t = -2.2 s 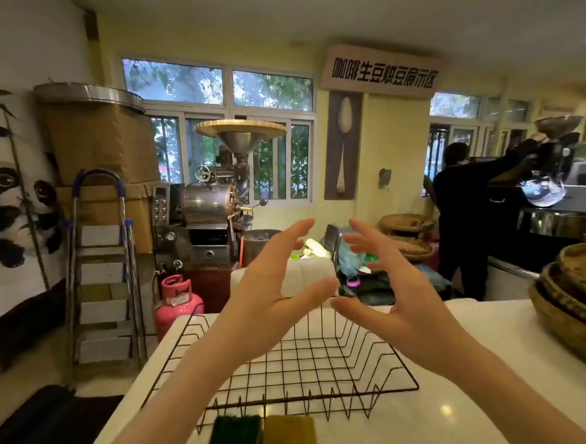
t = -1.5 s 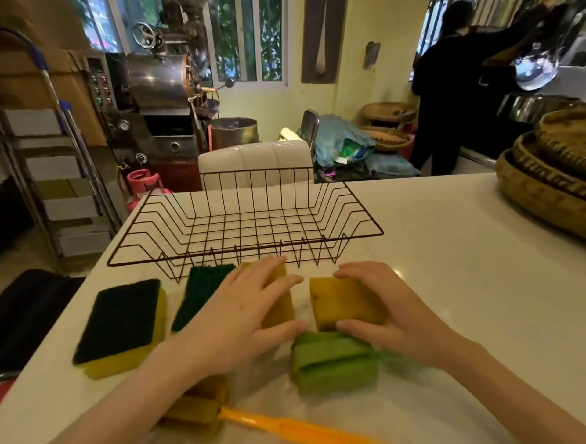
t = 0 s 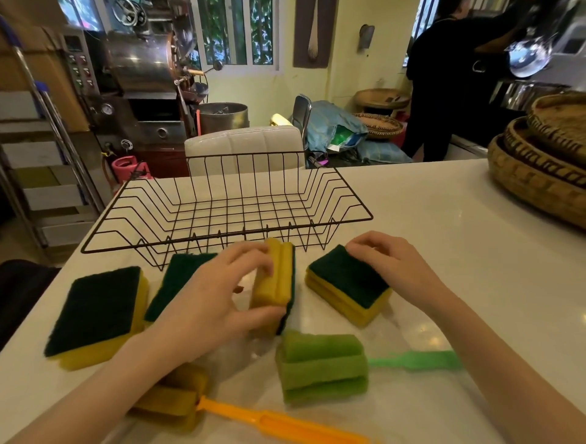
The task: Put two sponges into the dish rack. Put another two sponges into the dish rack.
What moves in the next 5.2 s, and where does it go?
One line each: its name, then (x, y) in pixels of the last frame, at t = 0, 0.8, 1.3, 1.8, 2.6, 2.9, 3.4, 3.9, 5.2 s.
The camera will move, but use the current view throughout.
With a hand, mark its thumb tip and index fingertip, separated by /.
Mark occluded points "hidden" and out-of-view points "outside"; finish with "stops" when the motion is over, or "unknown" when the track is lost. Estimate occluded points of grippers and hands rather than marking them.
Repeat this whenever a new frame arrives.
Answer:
yellow sponge with green scouring pad: (273, 286) (285, 286) (291, 294) (290, 274) (194, 189) (185, 204) (184, 206) (184, 207) (181, 200)
yellow sponge with green scouring pad: (349, 284) (349, 288) (351, 290) (350, 254) (239, 161) (225, 176) (218, 195) (218, 198) (220, 200)
left hand: (288, 316)/(286, 278) (282, 304)/(278, 282) (315, 313)/(298, 271) (309, 298)/(297, 250) (202, 204)/(204, 168) (191, 212)/(196, 184) (190, 213)/(199, 188) (190, 214)/(200, 191) (119, 322)/(126, 267)
right hand: (346, 242)/(341, 245) (330, 267)/(332, 255) (377, 316)/(325, 274) (367, 285)/(330, 230) (244, 183)/(231, 139) (226, 193)/(216, 158) (217, 210)/(207, 181) (219, 210)/(206, 188) (179, 319)/(168, 279)

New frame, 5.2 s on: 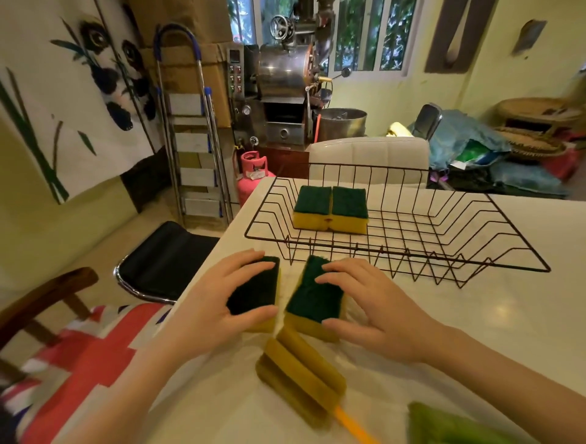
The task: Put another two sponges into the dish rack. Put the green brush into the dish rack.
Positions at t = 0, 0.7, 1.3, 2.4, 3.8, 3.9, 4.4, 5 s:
yellow sponge with dark green scouring pad: (254, 292) (251, 293) (262, 263) (390, 212) (385, 218) (386, 219) (392, 214) (388, 211)
yellow sponge with green scouring pad: (316, 298) (321, 300) (363, 275) (443, 196) (423, 223) (422, 223) (423, 218) (428, 213)
left hand: (279, 311)/(282, 261) (258, 317)/(280, 270) (259, 296)/(304, 234) (402, 222)/(410, 189) (403, 225)/(404, 202) (403, 227)/(405, 204) (415, 238)/(423, 177) (530, 391)/(522, 249)
right hand: (320, 322)/(308, 279) (311, 333)/(314, 294) (371, 309)/(365, 268) (449, 214)/(449, 186) (427, 230)/(418, 207) (427, 231)/(417, 208) (418, 230)/(411, 193) (515, 341)/(500, 248)

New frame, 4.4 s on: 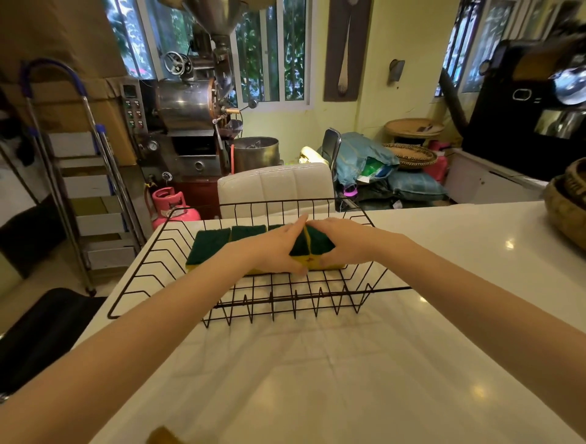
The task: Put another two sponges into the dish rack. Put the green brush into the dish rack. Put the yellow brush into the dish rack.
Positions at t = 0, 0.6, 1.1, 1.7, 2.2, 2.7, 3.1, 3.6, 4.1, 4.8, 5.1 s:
green sponge brush with green handle: outside outside outside (359, 379) (266, 254) (235, 276) (228, 284) (225, 281) stops
yellow sponge brush with orange handle: (163, 437) (163, 437) (163, 437) (163, 437) (163, 437) (163, 437) (163, 437) (163, 437) (163, 437) (163, 437) outside
left hand: (309, 272)/(308, 210) outside/(371, 288) outside outside/(383, 369) (245, 284)/(263, 234) (216, 288)/(225, 259) (209, 289)/(220, 269) (213, 280)/(219, 265) (228, 296)/(244, 249) outside/(221, 423) outside
right hand: (312, 263)/(302, 226) (379, 385)/(361, 283) outside (424, 417)/(419, 407) (329, 266)/(319, 255) (291, 269)/(284, 277) (278, 280)/(273, 288) (274, 276)/(269, 279) (251, 291)/(232, 251) outside outside

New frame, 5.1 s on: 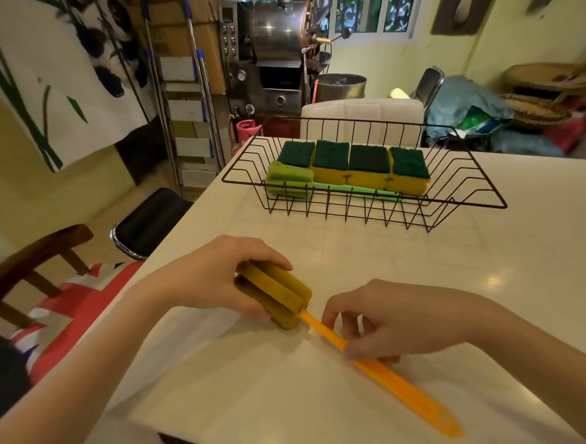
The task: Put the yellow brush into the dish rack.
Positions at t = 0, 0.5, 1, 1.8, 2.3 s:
yellow sponge brush with orange handle: (292, 308) (325, 210) (361, 133) (430, 122) (400, 202)
left hand: (278, 317)/(299, 271) (316, 207)/(332, 161) (347, 98)/(348, 32) (350, 143)/(362, 142) (332, 178)/(346, 177)
right hand: (340, 352)/(319, 335) (366, 227)/(353, 222) (391, 122)/(387, 127) (391, 119)/(383, 118) (405, 189)/(402, 158)

